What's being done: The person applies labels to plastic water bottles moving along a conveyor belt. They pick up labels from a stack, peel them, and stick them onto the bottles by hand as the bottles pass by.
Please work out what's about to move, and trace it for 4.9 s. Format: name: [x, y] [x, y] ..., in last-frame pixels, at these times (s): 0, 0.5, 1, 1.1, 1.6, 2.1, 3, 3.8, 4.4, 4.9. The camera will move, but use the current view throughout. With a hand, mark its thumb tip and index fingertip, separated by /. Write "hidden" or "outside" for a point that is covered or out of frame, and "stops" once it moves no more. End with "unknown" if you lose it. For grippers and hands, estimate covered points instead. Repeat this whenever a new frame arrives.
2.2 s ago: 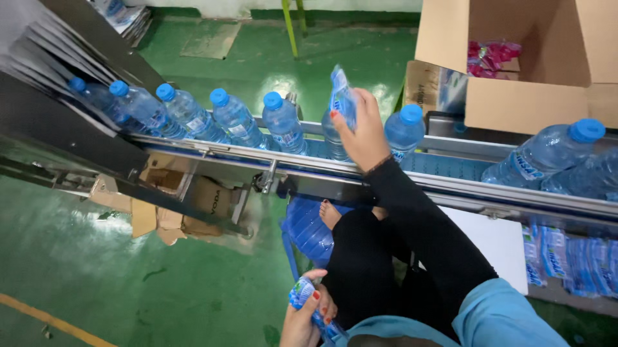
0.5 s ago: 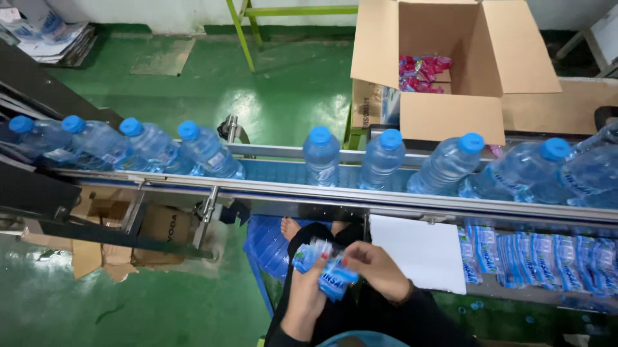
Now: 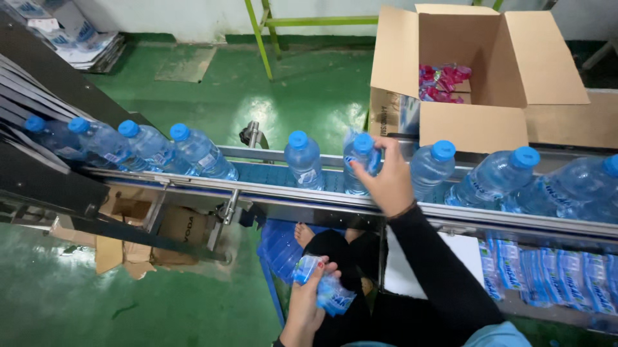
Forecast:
stack of blue labels: [323, 284] [311, 271] [319, 275] [315, 276] [295, 284] [287, 291] [267, 298] [253, 287] [276, 290] [266, 289]
blue sleeve label: [360, 154] outside stops
blue sleeve label: hidden hidden [343, 187] [356, 149] [248, 149] [225, 122] [131, 165] [19, 195] stops
blue sleeve label: hidden hidden hidden hidden hidden hidden hidden hidden [143, 167] [171, 151]
left hand: [322, 264]/[326, 258] [317, 260]/[311, 257] [318, 257]/[320, 249] [313, 258]/[315, 250] [294, 267]/[293, 259] [285, 272]/[284, 266] [264, 281]/[262, 274] [247, 272]/[251, 266] [268, 269]/[271, 267] [264, 273]/[267, 265]
right hand: [354, 164]/[376, 145] [321, 248]/[335, 220] [393, 167]/[391, 186] [395, 134]/[399, 157] [313, 143]/[315, 149] [272, 86]/[287, 106] [194, 147]/[211, 119] [235, 296]/[243, 258] [284, 132]/[284, 139] [229, 134]/[237, 113]

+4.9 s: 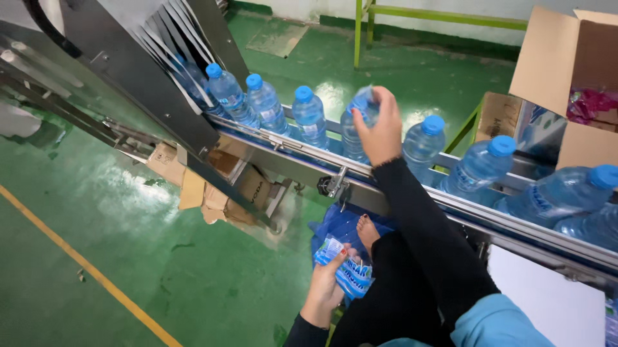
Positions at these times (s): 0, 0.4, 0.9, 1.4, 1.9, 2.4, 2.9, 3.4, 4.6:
stack of blue labels: [344, 268] [336, 264] [333, 255] [313, 265] [306, 260] [348, 268] [344, 273] [338, 272] [318, 256]
blue sleeve label: [362, 111] [206, 101] [206, 101] [206, 101] [206, 101] [206, 101] [206, 101] hidden hidden
blue sleeve label: hidden hidden [322, 226] [294, 109] [245, 106] [245, 106] [245, 106] [245, 106] hidden
blue sleeve label: hidden hidden hidden hidden hidden [386, 172] [363, 115] [328, 131] [228, 102]
left hand: [345, 252]/[347, 245] [336, 250]/[333, 242] [324, 240]/[330, 228] [304, 247]/[309, 242] [314, 247]/[315, 246] [346, 250]/[350, 247] [344, 255]/[345, 251] [339, 257]/[341, 248] [315, 240]/[319, 232]
right hand: [356, 110]/[372, 91] [324, 164]/[354, 128] [351, 220]/[352, 227] [319, 107]/[332, 99] [303, 255]/[312, 222] [437, 178]/[433, 186] [365, 133]/[384, 100] [328, 141]/[359, 106] [302, 121]/[328, 83]

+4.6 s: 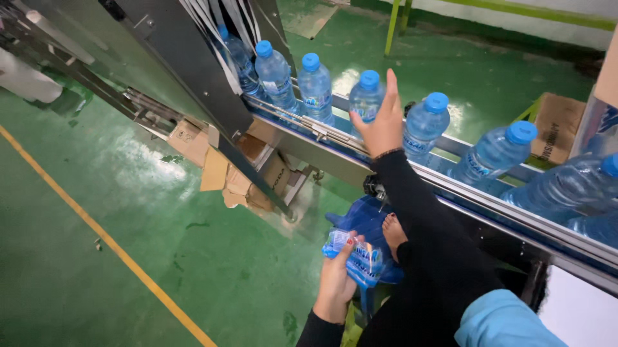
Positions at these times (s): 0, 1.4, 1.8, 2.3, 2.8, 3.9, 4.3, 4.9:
stack of blue labels: [352, 257] [380, 254] [391, 254] [385, 254] [434, 267] [461, 276] [450, 279] [527, 335]
blue sleeve label: [367, 111] [378, 101] [378, 101] [378, 101] [378, 101] hidden hidden hidden
blue sleeve label: hidden hidden [488, 185] [376, 116] stops
blue sleeve label: hidden hidden hidden hidden [587, 253] [520, 166] stops
left hand: [351, 240]/[354, 232] [384, 238]/[378, 233] [400, 239]/[400, 222] [390, 239]/[390, 233] [441, 253]/[446, 238] [470, 261]/[468, 246] [457, 261]/[456, 249] [539, 306]/[552, 307]
right hand: [352, 112]/[391, 72] [417, 206]/[438, 175] [496, 174]/[492, 190] [404, 164]/[467, 126] [597, 249]/[576, 253] [592, 180]/[608, 196] [490, 184]/[559, 152] outside/[606, 343]

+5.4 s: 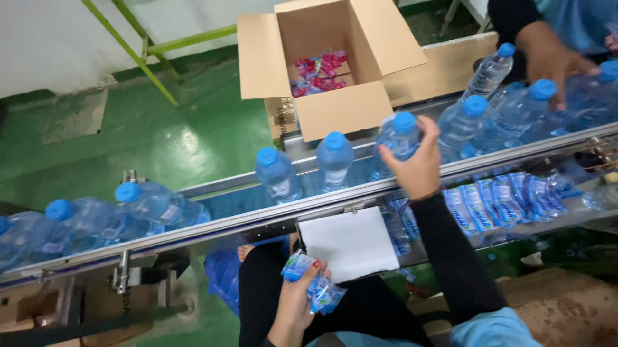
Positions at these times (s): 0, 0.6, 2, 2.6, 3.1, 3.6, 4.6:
stack of blue labels: [313, 281] [323, 276] [292, 295] [280, 291] [290, 299] [302, 310] [299, 298]
blue sleeve label: [399, 143] [346, 170] [346, 170] hidden hidden hidden hidden
blue sleeve label: hidden [340, 281] [251, 192] hidden hidden hidden hidden
water bottle with blue cap: hidden hidden [366, 155] [501, 261] outside outside outside
left hand: [317, 265]/[318, 261] [332, 265]/[325, 255] [290, 276]/[293, 269] [279, 273]/[282, 266] [292, 278]/[296, 274] [308, 300]/[306, 283] [308, 286]/[305, 281]
right hand: [383, 150]/[421, 118] [352, 275]/[355, 277] [344, 154]/[384, 123] [507, 249]/[552, 236] [602, 342]/[611, 330] [534, 312]/[594, 313] outside

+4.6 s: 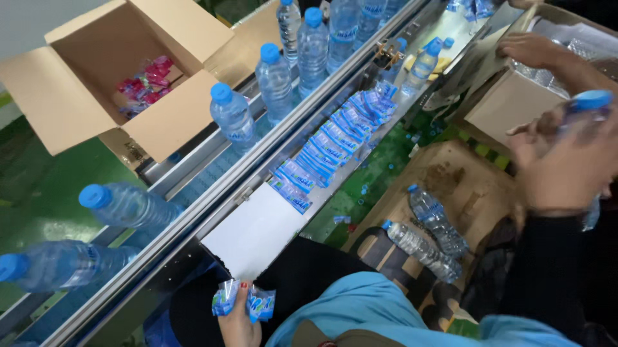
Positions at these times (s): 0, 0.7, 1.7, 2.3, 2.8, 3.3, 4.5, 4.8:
stack of blue labels: [243, 301] [240, 301] outside [215, 311] [205, 324] [214, 314] [195, 336] [195, 328]
blue sleeve label: hidden [195, 344] outside stops
blue sleeve label: hidden hidden hidden hidden hidden [125, 299] outside outside
left hand: [245, 285]/[241, 282] [242, 284]/[233, 283] outside [200, 306]/[197, 291] [190, 315]/[195, 304] [197, 305]/[197, 293] [184, 327]/[183, 314] [191, 310]/[185, 310]
right hand: [523, 131]/[592, 106] [256, 290]/[256, 283] [44, 346]/[21, 268] [217, 176]/[221, 187] [134, 249]/[128, 188] [234, 242]/[214, 240] [56, 317]/[34, 252] [201, 327]/[194, 311]

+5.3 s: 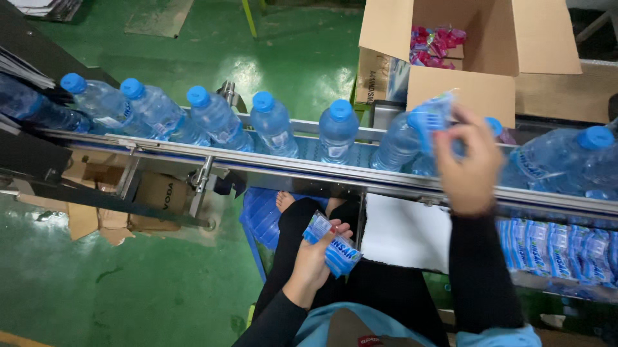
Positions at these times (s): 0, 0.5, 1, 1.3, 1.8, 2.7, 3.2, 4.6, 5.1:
stack of blue labels: [332, 244] [307, 242] [310, 249] [308, 248] [306, 244] [331, 252] [334, 243] [360, 250] [358, 248]
blue sleeve label: [432, 120] [280, 147] [280, 147] [280, 147] [280, 147] [280, 147] [280, 147] hidden hidden
blue sleeve label: hidden hidden [365, 202] [312, 135] [264, 138] [264, 138] [264, 138] hidden hidden
blue sleeve label: hidden hidden hidden hidden hidden [493, 132] [333, 123] stops
blue sleeve label: hidden hidden hidden hidden hidden hidden hidden [510, 191] [420, 158]
left hand: [334, 230]/[338, 221] [312, 226]/[314, 222] [313, 229]/[316, 222] [307, 230]/[314, 221] [307, 227]/[310, 225] [331, 233]/[338, 229] [348, 231]/[345, 228] [365, 238]/[368, 225] [363, 227]/[367, 225]
right hand: [440, 131]/[446, 140] [344, 203]/[367, 186] [396, 196]/[389, 199] [346, 130]/[366, 126] [321, 206]/[336, 181] [429, 140]/[470, 121] [351, 251]/[352, 244] [526, 194]/[512, 202] [408, 174]/[476, 146]

